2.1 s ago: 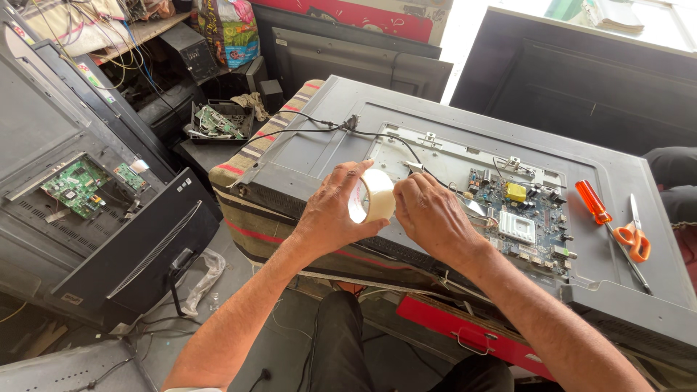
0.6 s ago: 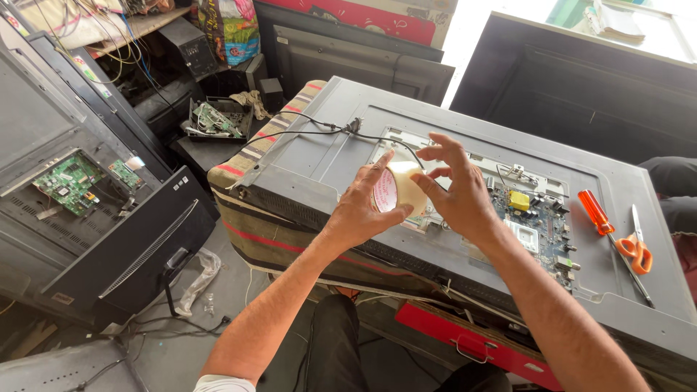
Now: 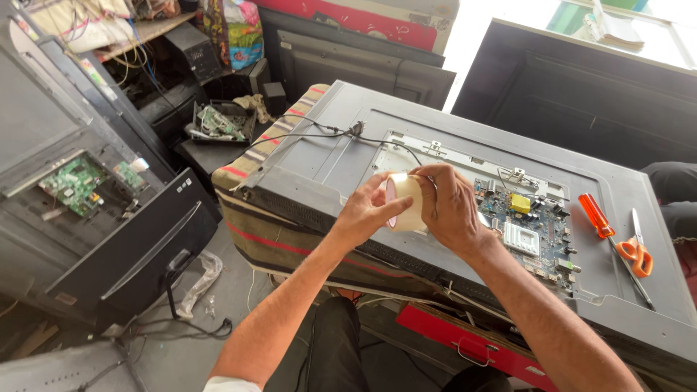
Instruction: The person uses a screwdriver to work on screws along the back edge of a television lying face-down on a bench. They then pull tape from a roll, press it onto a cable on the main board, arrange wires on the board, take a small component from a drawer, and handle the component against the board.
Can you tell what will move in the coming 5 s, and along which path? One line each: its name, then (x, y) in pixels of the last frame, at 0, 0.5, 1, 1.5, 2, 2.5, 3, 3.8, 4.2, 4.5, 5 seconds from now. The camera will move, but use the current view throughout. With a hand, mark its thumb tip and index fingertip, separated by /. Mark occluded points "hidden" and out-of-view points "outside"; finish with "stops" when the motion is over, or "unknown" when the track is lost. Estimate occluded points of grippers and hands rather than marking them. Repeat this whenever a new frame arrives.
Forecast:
roll of clear tape: (405, 203) (409, 209) (411, 215) (410, 213) (404, 228) (397, 230) (397, 270) (423, 381) (368, 347) (356, 205) (324, 147)
strip of clear tape: hidden (416, 179) (419, 185) (431, 170) (438, 177) (459, 184) (503, 288) (577, 315) (645, 340) (691, 356) (570, 238)
left hand: (407, 203)/(399, 176) (425, 220)/(404, 177) (417, 219)/(404, 176) (414, 218)/(404, 173) (411, 226)/(414, 193) (405, 220)/(412, 210) (413, 294)/(417, 283) (398, 386)/(396, 375) (392, 303)/(391, 291) (373, 204)/(371, 189) (353, 167)/(348, 157)
right hand: (418, 175)/(424, 173) (423, 177)/(426, 172) (426, 183)/(425, 179) (452, 158)/(447, 157) (470, 152)/(466, 150) (511, 156)/(507, 156) (614, 258)/(614, 257) (687, 318)/(694, 319) unknown

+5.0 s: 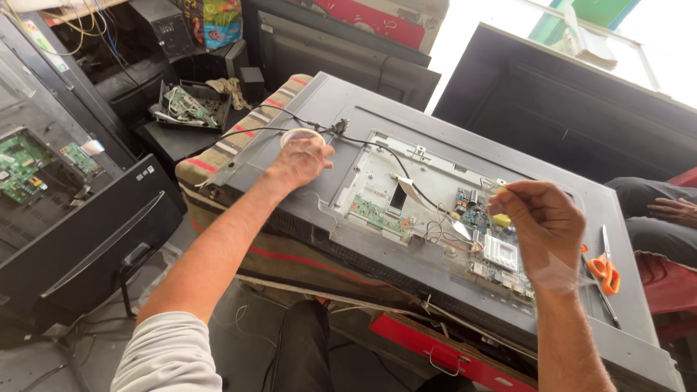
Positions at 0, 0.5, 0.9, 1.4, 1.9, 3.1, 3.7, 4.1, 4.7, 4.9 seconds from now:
strip of clear tape: (544, 256) (473, 204) (450, 193) (427, 157) (420, 170) (411, 183) (410, 184) (412, 186) (404, 190) (402, 192)
white flat ribbon cable: (427, 205) (427, 205) (427, 205) (427, 205) (421, 213) (413, 211) (412, 208) (409, 205) stops
left hand: (331, 165)/(326, 156) (334, 170)/(339, 152) (368, 153)/(364, 137) (406, 188)/(412, 173) (390, 196)/(393, 199) (386, 198)/(389, 202) (404, 197)/(393, 202) (395, 193)/(390, 195) (396, 184)/(394, 188) (395, 177)/(393, 187)
right hand: (505, 199)/(507, 189) (470, 187)/(469, 179) (447, 178)/(451, 172) (442, 144)/(447, 139) (430, 150)/(433, 147) (422, 165)/(436, 158) (417, 168)/(436, 157) (428, 180)/(444, 175) (422, 190)/(432, 184) (423, 193)/(431, 188)

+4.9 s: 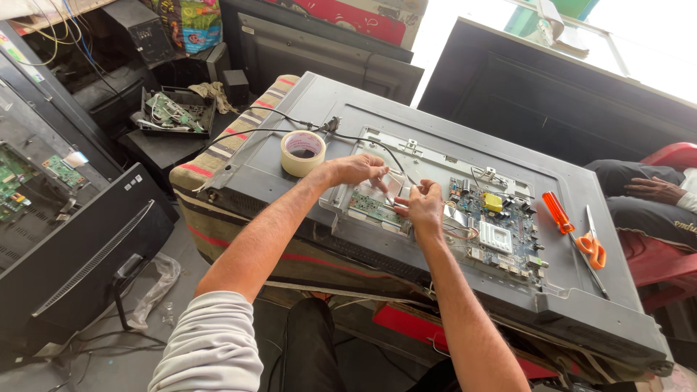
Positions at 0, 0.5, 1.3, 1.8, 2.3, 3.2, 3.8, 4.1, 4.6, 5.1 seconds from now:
strip of clear tape: (394, 185) (387, 189) (384, 192) (397, 195) (399, 196) (399, 196) (380, 195) (374, 193) (369, 191) hidden
white flat ribbon cable: (403, 196) (400, 195) (400, 197) (404, 198) (406, 203) (406, 203) (398, 198) (401, 196) (403, 195) (425, 203)
left hand: (387, 171)/(385, 181) (376, 183)/(365, 187) (367, 192)/(355, 171) (378, 191)/(385, 192) (394, 207)/(388, 196) (393, 207)/(401, 196) (351, 201)/(374, 196) (344, 200)/(360, 188) (352, 204)/(357, 194) (387, 212)/(391, 195)
right hand: (414, 185)/(421, 179) (411, 187)/(415, 181) (417, 188)/(414, 188) (412, 180)/(413, 186) (412, 184)/(413, 191) (416, 188)/(417, 180) (405, 210)/(386, 190) (404, 210)/(384, 190) (404, 212)/(384, 192) (430, 212)/(427, 200)

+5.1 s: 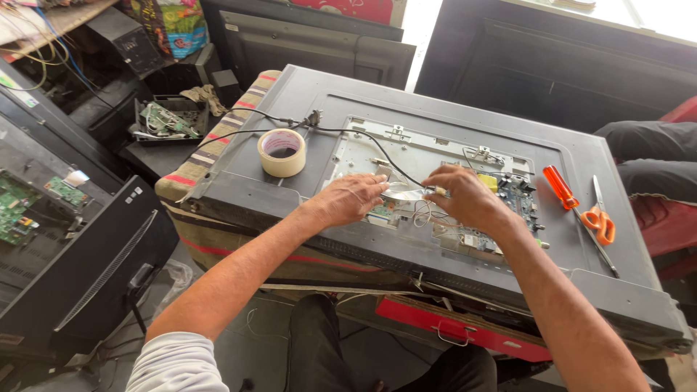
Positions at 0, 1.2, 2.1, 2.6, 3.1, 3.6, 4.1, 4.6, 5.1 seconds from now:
roll of clear tape: (282, 152) (282, 152) (282, 152) (282, 152) (295, 148) (317, 169) (387, 249) (470, 297) (582, 240)
white flat ribbon cable: (407, 195) (427, 199) (417, 196) stops
bundle of thin wires: (438, 219) (435, 213) (434, 212) (428, 208) (442, 216) stops
red-fronted wooden drawer: (455, 328) (455, 328) (455, 328) (455, 328) (455, 328) (455, 328) (455, 328) (455, 328) (469, 336)
left hand: (381, 203)/(384, 185) (419, 220)/(415, 205) (404, 211)/(408, 209) (344, 167)/(328, 138) (309, 160)/(304, 132) (323, 151)/(328, 147) (369, 202)/(387, 214) (459, 245)/(477, 245) (446, 337)/(444, 317)
right hand: (425, 199)/(423, 186) (444, 222)/(436, 221) (448, 219)/(442, 215) (433, 216)/(434, 207) (373, 208)/(371, 203) (351, 180)/(358, 144) (406, 236)/(396, 218) (486, 273)/(484, 254) (597, 223)/(598, 215)

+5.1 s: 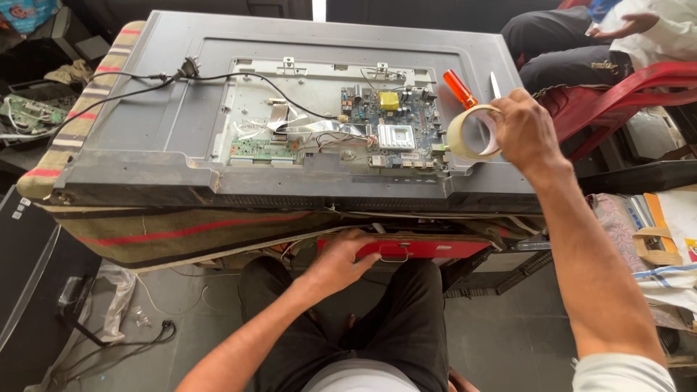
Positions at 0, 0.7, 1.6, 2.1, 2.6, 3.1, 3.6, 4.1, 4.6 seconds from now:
red-fronted wooden drawer: (396, 248) (400, 259) (398, 320) stops
left hand: (376, 255)/(373, 238) (349, 264)/(355, 245) (337, 286)/(353, 264) (340, 258)/(362, 237) (364, 270)/(362, 256) (388, 290)/(382, 246) (384, 283)/(380, 247) stops
right hand: (487, 114)/(487, 106) (489, 119)/(495, 113) (426, 279)/(420, 261) (458, 259)/(444, 241) (446, 282)/(439, 277) (420, 279)/(423, 278) (412, 275)/(417, 274) (421, 272)/(420, 269) (414, 272)/(415, 276)

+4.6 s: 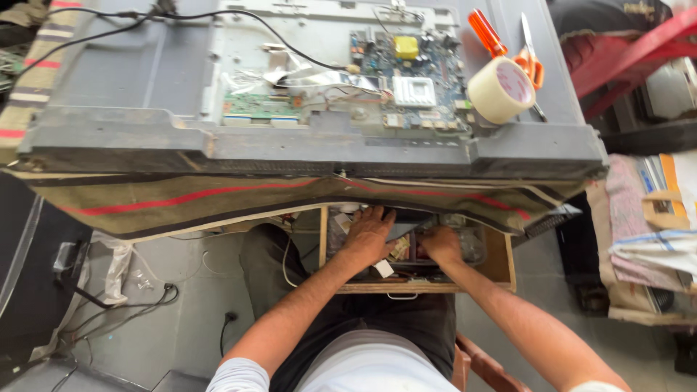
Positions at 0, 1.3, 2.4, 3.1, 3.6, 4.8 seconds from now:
small grey component: hidden (350, 206) hidden (240, 228) (215, 229) (376, 187)
left hand: (394, 245)/(392, 211) (339, 215)/(341, 185) (217, 258)/(217, 238) (227, 230)/(247, 226) (189, 214)/(218, 231) (353, 176)/(348, 173)
right hand: (421, 236)/(421, 240) (356, 222)/(358, 203) (143, 238)/(103, 204) (240, 209)/(226, 221) (262, 182)/(256, 200) (384, 192)/(381, 184)

